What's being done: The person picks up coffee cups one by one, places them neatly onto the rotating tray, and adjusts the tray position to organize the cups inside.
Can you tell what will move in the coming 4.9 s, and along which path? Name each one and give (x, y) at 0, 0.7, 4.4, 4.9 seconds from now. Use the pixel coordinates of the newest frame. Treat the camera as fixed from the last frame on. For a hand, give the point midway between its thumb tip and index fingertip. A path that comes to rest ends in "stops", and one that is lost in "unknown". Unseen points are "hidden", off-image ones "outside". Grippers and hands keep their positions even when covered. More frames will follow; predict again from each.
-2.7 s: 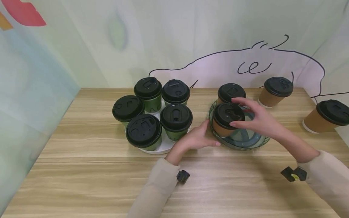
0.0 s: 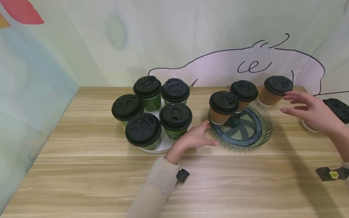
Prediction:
brown coffee cup with black lid: (222, 107) (224, 103) (227, 99) (227, 99)
brown coffee cup with black lid: (243, 96) (248, 97) (254, 100) (254, 100)
right hand: (273, 101) (286, 101) unknown

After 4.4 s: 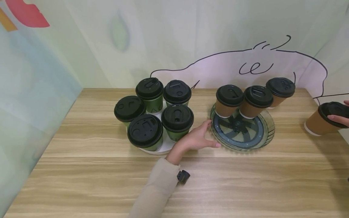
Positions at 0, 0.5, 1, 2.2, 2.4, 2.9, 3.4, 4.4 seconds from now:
brown coffee cup with black lid: hidden hidden (319, 117) (301, 114) (297, 115) (288, 118) (279, 120) (266, 121)

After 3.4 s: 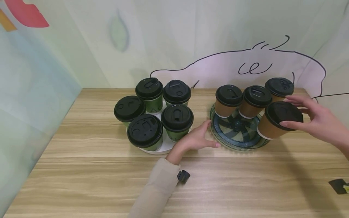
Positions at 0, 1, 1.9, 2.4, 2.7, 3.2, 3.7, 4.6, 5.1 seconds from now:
brown coffee cup with black lid: (279, 120) (265, 121) (252, 122) (243, 123) (239, 123) (236, 123) (235, 122) (234, 124) (232, 122)
right hand: (275, 111) (261, 112) (248, 114) (238, 114) (234, 115) (230, 115) (230, 116) (242, 110) (260, 101)

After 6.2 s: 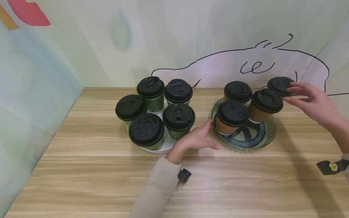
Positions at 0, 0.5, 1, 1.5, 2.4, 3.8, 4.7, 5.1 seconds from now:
brown coffee cup with black lid: (237, 95) (240, 94) (243, 95) (246, 95) hidden (247, 96) stops
brown coffee cup with black lid: (231, 117) (229, 115) (228, 112) (228, 110) hidden (227, 109) stops
brown coffee cup with black lid: (264, 105) (266, 108) (268, 111) (269, 112) hidden (269, 114) stops
right hand: (279, 92) (281, 92) (282, 90) (284, 88) (284, 86) (277, 82) stops

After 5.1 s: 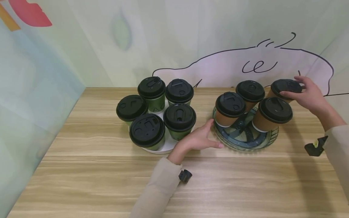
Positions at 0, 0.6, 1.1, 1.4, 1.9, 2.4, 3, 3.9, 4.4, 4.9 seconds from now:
brown coffee cup with black lid: (284, 91) (287, 93) (290, 95) (291, 97) (299, 102) (306, 108) (311, 115) (309, 127) (305, 131) (295, 132)
right hand: (281, 83) (283, 86) (285, 88) (287, 89) (295, 93) (305, 96) (315, 102) (311, 114) (305, 119) (295, 121)

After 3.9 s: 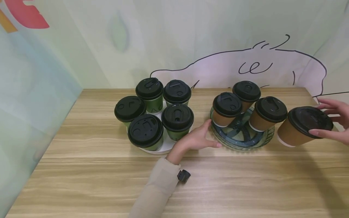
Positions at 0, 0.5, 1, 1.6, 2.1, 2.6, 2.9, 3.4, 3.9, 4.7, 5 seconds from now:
brown coffee cup with black lid: (304, 126) (300, 130) (291, 131) (273, 128) (259, 126) (253, 127) (252, 128) stops
right hand: (305, 114) (299, 118) (290, 121) (273, 120) (258, 119) (250, 121) (248, 123) (246, 125) (245, 125) (246, 125) (248, 124)

